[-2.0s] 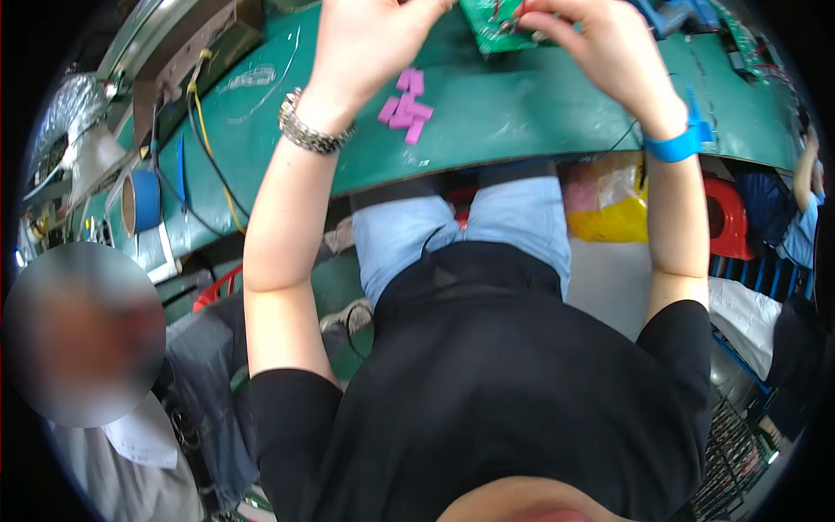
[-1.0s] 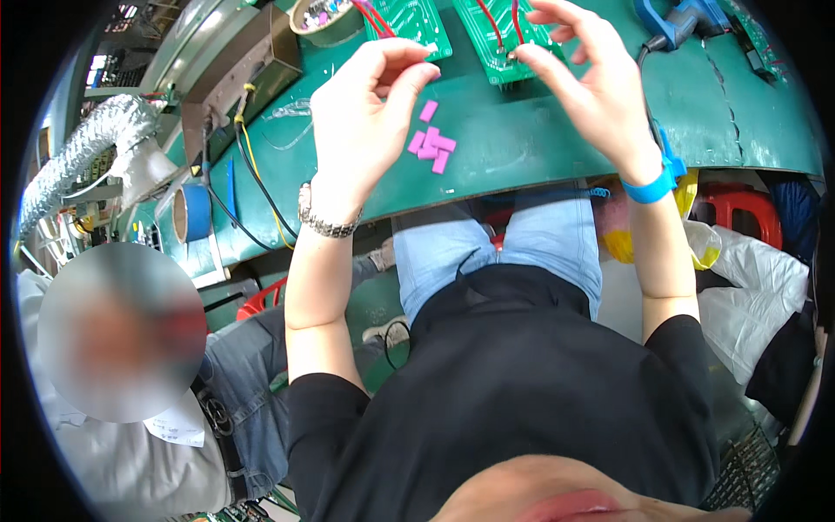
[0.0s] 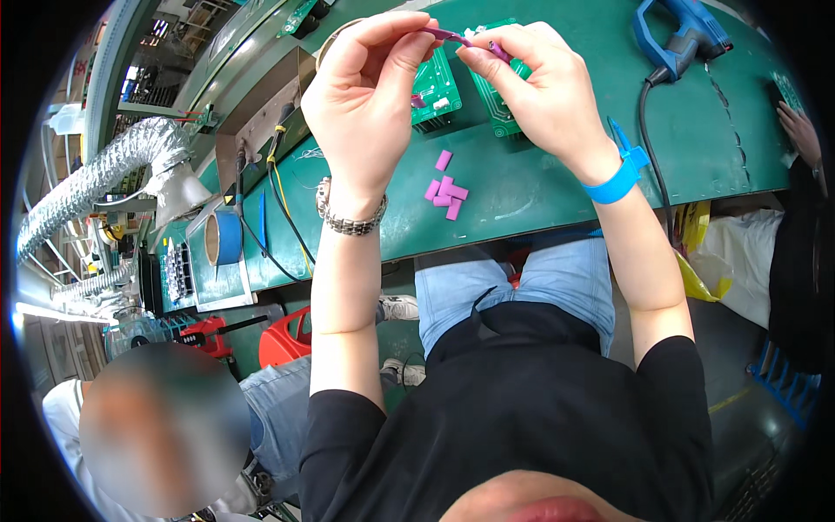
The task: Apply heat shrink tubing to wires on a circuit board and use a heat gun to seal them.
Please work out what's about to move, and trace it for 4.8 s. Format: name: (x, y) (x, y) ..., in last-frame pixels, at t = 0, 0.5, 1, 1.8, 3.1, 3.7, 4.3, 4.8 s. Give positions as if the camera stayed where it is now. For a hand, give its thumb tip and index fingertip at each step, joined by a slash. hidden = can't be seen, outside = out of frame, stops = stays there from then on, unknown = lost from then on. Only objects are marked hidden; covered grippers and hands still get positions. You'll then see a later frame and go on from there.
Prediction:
blue heat gun: (684, 35) (684, 35) (684, 35) (684, 35) (684, 35) (675, 14) (686, 17) hidden
green circuit board with red wires: (436, 91) (436, 91) (436, 91) (436, 91) (436, 91) (436, 91) (436, 91) (437, 71)
pink heat shrink tube: (444, 34) (439, 31) (459, 38) hidden hidden hidden (496, 58) (496, 58)
left hand: (419, 37)/(414, 16) (423, 39)/(418, 21) (458, 44)/(455, 20) (498, 80)/(493, 68) (511, 103)/(499, 99) (515, 139)/(473, 63) (451, 116)/(408, 91) (431, 91)/(426, 80)
right hand: (468, 59)/(471, 40) (466, 57)/(468, 42) (470, 62)/(474, 41) (523, 64)/(523, 37) (525, 106)/(533, 93) (677, 35)/(682, 47) (688, 19)/(689, 22) (749, 40)/(731, 27)

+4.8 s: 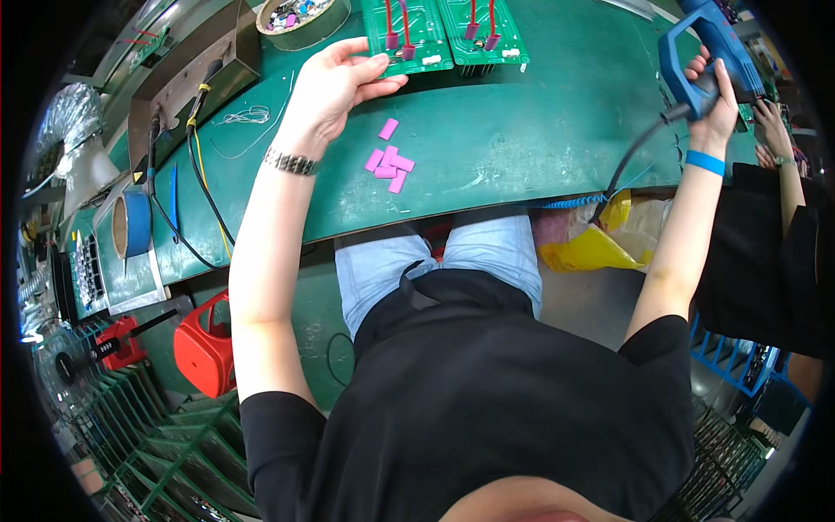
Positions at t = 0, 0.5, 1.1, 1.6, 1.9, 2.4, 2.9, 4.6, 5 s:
blue heat gun: (715, 52) (712, 83) (710, 141) (707, 142) (703, 142) (698, 143) (684, 139) (715, 201) (684, 187)
left hand: (385, 55)/(377, 44) (390, 47)/(379, 37) (386, 51)/(379, 40) (352, 26)/(338, 11) (344, 14)/outside (341, 10)/outside (335, 10)/outside unknown
right hand: (713, 66)/(697, 51) (716, 145)/(709, 107) (713, 258)/(711, 193) (698, 271)/(704, 198) (693, 283)/(701, 205) (685, 286)/(700, 208) (671, 284)/(690, 207) (618, 267)/(628, 198) (608, 274)/(623, 201)

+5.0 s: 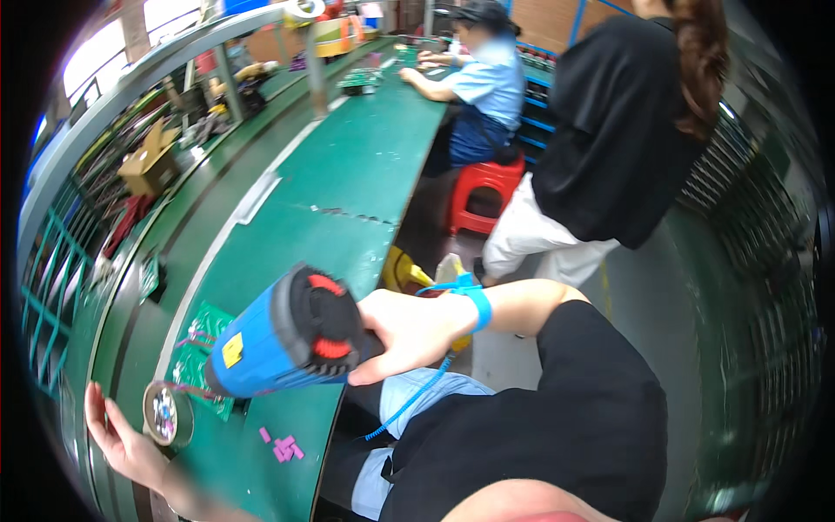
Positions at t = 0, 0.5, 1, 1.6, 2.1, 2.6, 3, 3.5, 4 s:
blue heat gun: (287, 339) (291, 344) (289, 335) (287, 350) (288, 327) (277, 339) (264, 347) (297, 315) (315, 164)
right hand: (361, 380)/(325, 347) (370, 379)/(325, 347) (366, 372)/(331, 349) (397, 374)/(362, 351) (383, 343)/(344, 305) (377, 356)/(344, 318) (372, 354)/(335, 333) (379, 352)/(357, 336) (350, 201)/(334, 190)

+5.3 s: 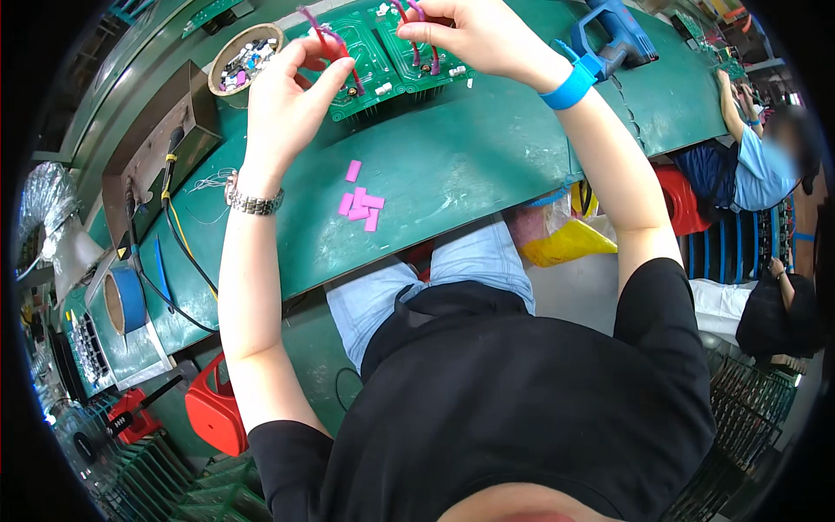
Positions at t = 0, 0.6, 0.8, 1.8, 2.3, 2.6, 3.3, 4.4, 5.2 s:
blue heat gun: (618, 37) (618, 37) (618, 37) (653, 93) (651, 99) (656, 104) (665, 99) (598, 23) (596, 18)
green circuit board with red wires: (421, 55) (421, 55) (421, 55) (421, 55) (421, 55) (421, 55) (421, 55) (421, 55) (411, 79)
left hand: (348, 62)/(339, 53) (340, 66)/(326, 30) (282, 70)/(266, 41) (272, 79)/(264, 63) unknown
right hand: (409, 33)/(413, 27) (584, 14)/(589, 11) (624, 54)/(647, 71) (684, 190)/(683, 152) (680, 214)/(682, 168) (679, 222)/(688, 172) (683, 219)/(690, 172) (600, 37)/(630, 55) (364, 39)/(362, 22)

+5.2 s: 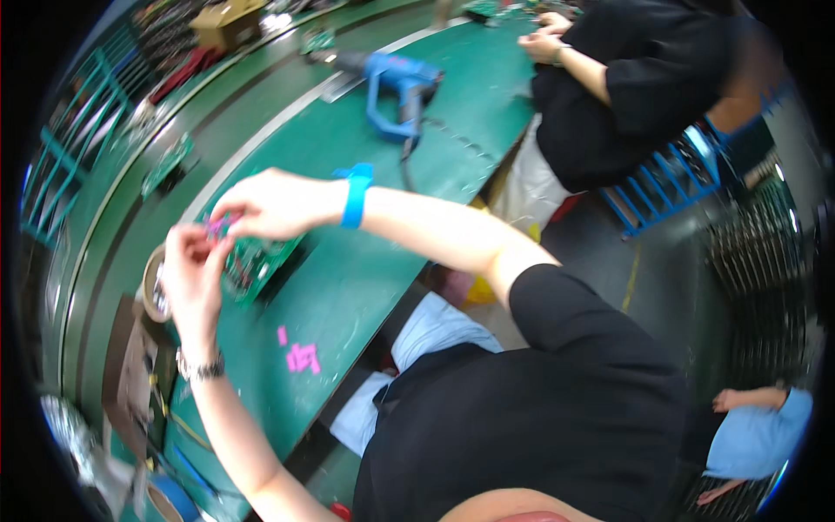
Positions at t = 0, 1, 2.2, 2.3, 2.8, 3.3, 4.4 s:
green circuit board with red wires: (248, 265) (413, 22) (442, 43) (442, 43) (442, 43) (442, 43) hidden
green circuit board with red wires: (280, 241) (450, 12) (468, 42) (470, 45) (462, 38) (462, 38) hidden
green circuit board with red wires: (320, 43) (320, 43) (306, 51) (308, 50) (307, 103) (313, 197) (313, 197)
left hand: (221, 238)/(211, 238) (208, 97)/(204, 96) (297, 62)/(292, 51) (304, 62)/(298, 44) (215, 57)/(240, 18) (225, 176)/(238, 119) (178, 125)/(180, 118)
right hand: (229, 238)/(222, 221) outside (473, 38)/(477, 27) (472, 43)/(477, 30) (466, 43)/(470, 33) (469, 51)/(473, 33) (370, 138)/(362, 128)

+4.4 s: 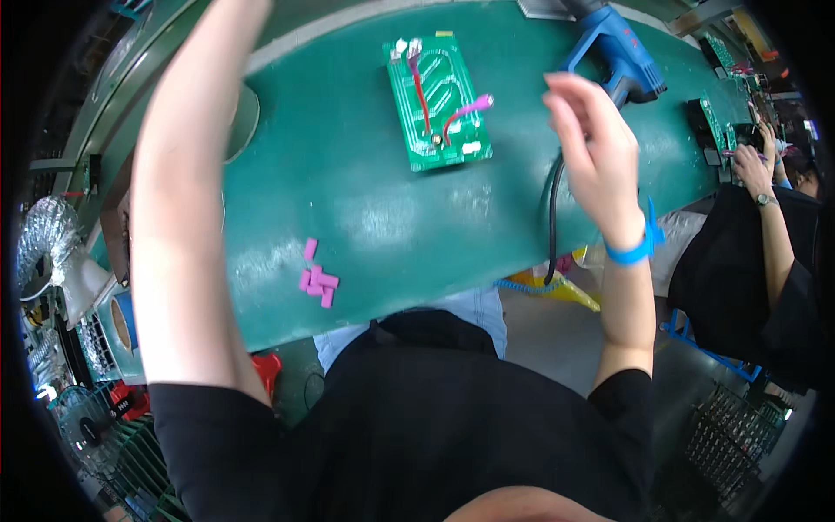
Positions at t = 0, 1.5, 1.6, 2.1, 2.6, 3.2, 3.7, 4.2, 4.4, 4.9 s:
pink heat shrink tube: hidden (313, 292) (321, 280) (410, 126) (405, 126) (391, 123) (400, 136) hidden hidden hidden
small bunch of pink heat shrink tubes: (316, 281) (290, 317) (289, 319) (283, 313) hidden hidden hidden hidden (271, 251) (264, 276)
left hand: outside (303, 308)/(296, 292) (300, 308)/(294, 297) (288, 296)/(286, 286) (375, 183)/(354, 166) (380, 164)/(361, 163) (381, 160)/(366, 162) (273, 234)/(282, 203) (278, 238)/(278, 192) (274, 248)/(279, 223)
right hand: (538, 98)/(535, 76) (326, 297)/(326, 284) (337, 282)/(337, 267) (429, 132)/(422, 93) (423, 125)/(420, 88) (412, 125)/(415, 100) (421, 136)/(416, 105) (358, 174)/(358, 134) (374, 177)/(373, 142) (369, 198)/(376, 178)

